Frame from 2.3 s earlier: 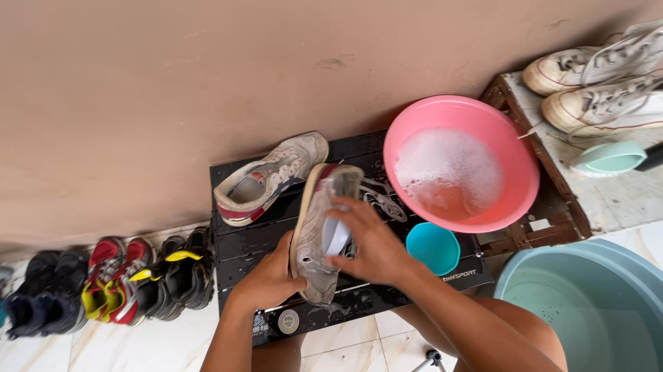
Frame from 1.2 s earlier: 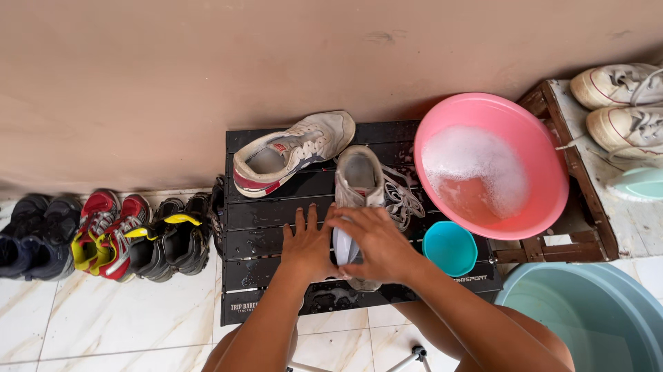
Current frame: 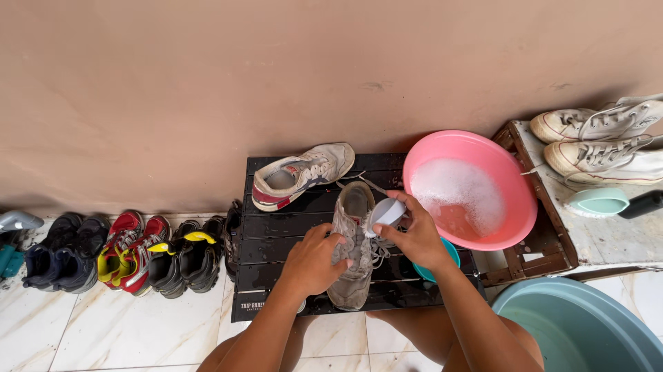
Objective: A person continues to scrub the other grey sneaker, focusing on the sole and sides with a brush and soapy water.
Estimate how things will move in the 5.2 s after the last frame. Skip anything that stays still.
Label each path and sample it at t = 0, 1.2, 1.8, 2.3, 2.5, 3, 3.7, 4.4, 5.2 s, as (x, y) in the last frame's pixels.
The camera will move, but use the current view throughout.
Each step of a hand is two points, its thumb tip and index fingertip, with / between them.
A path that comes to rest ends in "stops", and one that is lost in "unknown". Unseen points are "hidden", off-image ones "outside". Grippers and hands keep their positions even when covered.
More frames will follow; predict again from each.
small pale blue-white scrub brush: (385, 215) (378, 233) (381, 240) (380, 242) (379, 250) (370, 248) (372, 236) (350, 273) (388, 220)
left hand: (347, 263)/(344, 242) (356, 298)/(360, 238) (360, 296)/(362, 235) (361, 295)/(362, 234) (362, 295)/(360, 241) (363, 295)/(353, 235) (347, 288)/(344, 229) (340, 299)/(332, 237) (348, 303)/(331, 238)
right hand: (375, 231)/(389, 195) (374, 252)/(380, 230) (375, 257)/(378, 234) (376, 260)/(377, 237) (373, 270)/(377, 248) (369, 271)/(369, 255) (363, 250)/(369, 224) (347, 289)/(337, 256) (380, 235)/(391, 206)

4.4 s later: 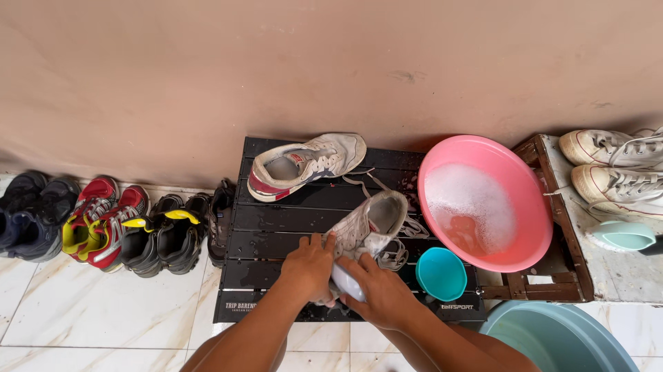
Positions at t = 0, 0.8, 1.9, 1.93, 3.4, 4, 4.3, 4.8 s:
grey sneaker with red heel and loose laces: (359, 240) (358, 244) (339, 230) (340, 229) (341, 251) (338, 252) stops
small pale blue-white scrub brush: (348, 279) (396, 226) (370, 234) (365, 240) (354, 259) (349, 261) (351, 259) (365, 242)
left hand: (334, 304)/(330, 236) (342, 311)/(330, 236) (325, 238)/(319, 232) (323, 239)/(318, 234) (334, 242)/(347, 228) (326, 242)/(343, 224) (328, 242)/(352, 230) (328, 239)/(339, 220)
right hand: (343, 296)/(335, 259) (386, 242)/(400, 211) (357, 247)/(368, 211) (355, 251)/(363, 215) (340, 271)/(351, 237) (338, 275)/(339, 240) (342, 275)/(342, 237) (355, 255)/(363, 218)

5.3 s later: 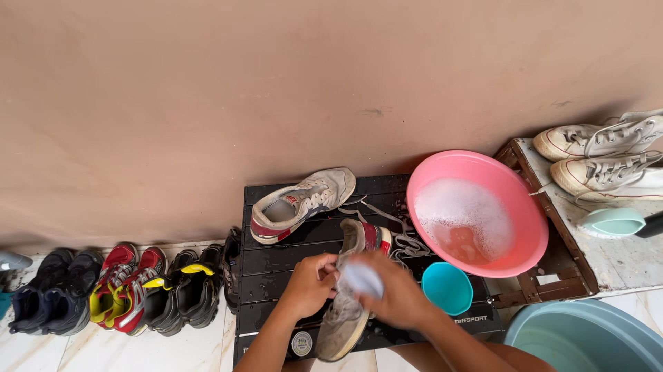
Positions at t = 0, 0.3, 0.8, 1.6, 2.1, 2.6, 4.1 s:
small pale blue-white scrub brush: (362, 280) (357, 299) (374, 254) (372, 251) (373, 251) (369, 264) (368, 279)
left hand: (338, 274)/(348, 267) (339, 272)/(348, 272) (341, 266)/(344, 271) (341, 271)/(348, 253) (342, 273)/(347, 257) (340, 272)/(350, 263) (326, 265)/(333, 248)
right hand: (361, 296)/(352, 258) (353, 321)/(338, 283) (368, 270)/(371, 233) (364, 261)/(372, 229) (365, 263)/(371, 229) (362, 278)/(364, 241) (371, 294)/(358, 264)

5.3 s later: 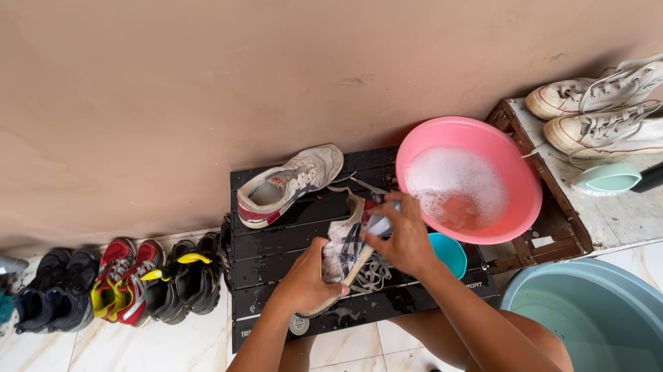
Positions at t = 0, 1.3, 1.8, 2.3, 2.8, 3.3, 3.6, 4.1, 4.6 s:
small pale blue-white scrub brush: (381, 220) (349, 270) (371, 227) (374, 225) (368, 230) (343, 267) (342, 267) (361, 235) (367, 230)
left hand: (348, 290)/(332, 249) (346, 301)/(336, 242) (352, 293)/(335, 239) (341, 295)/(325, 244) (340, 298)/(334, 245) (343, 297)/(338, 244) (344, 302)/(344, 248) (344, 299)/(338, 238) (346, 299)/(341, 237)
right hand: (362, 235)/(372, 214) (339, 299)/(351, 282) (355, 241)/(368, 232) (361, 240)/(372, 225) (352, 246)/(365, 236) (331, 289)/(342, 270) (332, 287)/(343, 273) (347, 249)/(356, 239) (354, 245)/(364, 234)

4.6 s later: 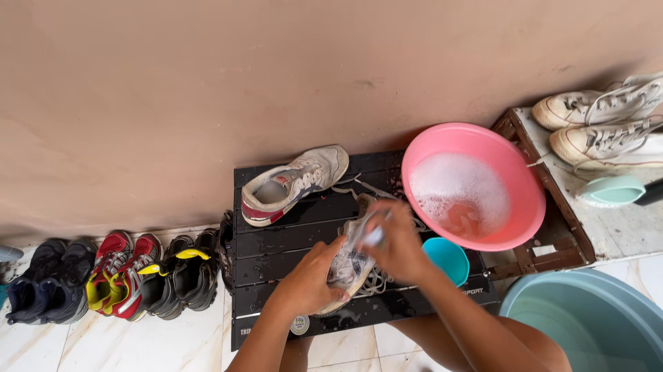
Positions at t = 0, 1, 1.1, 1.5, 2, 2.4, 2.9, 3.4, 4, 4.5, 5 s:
grey sneaker with red heel and loose laces: (349, 258) (348, 254) (347, 253) (351, 254) (350, 253) (356, 257) (360, 256) (371, 250) (364, 247) (366, 244) (362, 247)
small pale blue-white scrub brush: (372, 231) (381, 233) (366, 262) (387, 221) (359, 258) (372, 236) (371, 248) (363, 275) (399, 230) (364, 256) (388, 224)
left hand: (349, 299)/(345, 237) (343, 293)/(342, 233) (343, 297)/(340, 235) (348, 294)/(344, 233) (355, 299)/(355, 239) (359, 300)/(349, 237) (364, 304)/(356, 240) (366, 306)/(362, 244) (356, 283)/(349, 229) (366, 287)/(355, 232) (365, 283)/(348, 226)
right hand: (358, 246)/(369, 235) (375, 248)/(375, 242) (355, 290)/(368, 276) (372, 234)/(385, 224) (350, 273)/(362, 254) (358, 246)/(371, 230) (359, 262)/(368, 246) (351, 294)/(356, 276) (382, 239)/(395, 226) (356, 267)/(362, 256) (373, 233)/(385, 221)

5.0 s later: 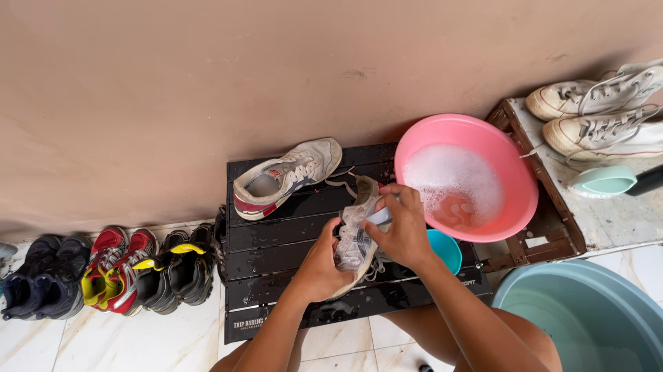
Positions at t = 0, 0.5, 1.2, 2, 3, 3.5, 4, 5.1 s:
grey sneaker with red heel and loose laces: (354, 240) (349, 243) (347, 242) (329, 237) (341, 251) stops
small pale blue-white scrub brush: (380, 216) (362, 241) (379, 213) (341, 256) (411, 197) (382, 219) (373, 222) (372, 222)
left hand: (357, 275)/(341, 218) (361, 280)/(334, 229) (349, 277)/(333, 221) (333, 273)/(312, 219) (348, 256)/(344, 222) (351, 262)/(344, 233) (338, 260)/(334, 231) (347, 268)/(332, 228)
right hand: (365, 225)/(377, 213) (350, 257)/(360, 242) (365, 223)/(379, 211) (332, 276)/(341, 265) (400, 205)/(414, 197) (369, 226)/(381, 216) (359, 228)/(377, 218) (360, 229)/(374, 219)

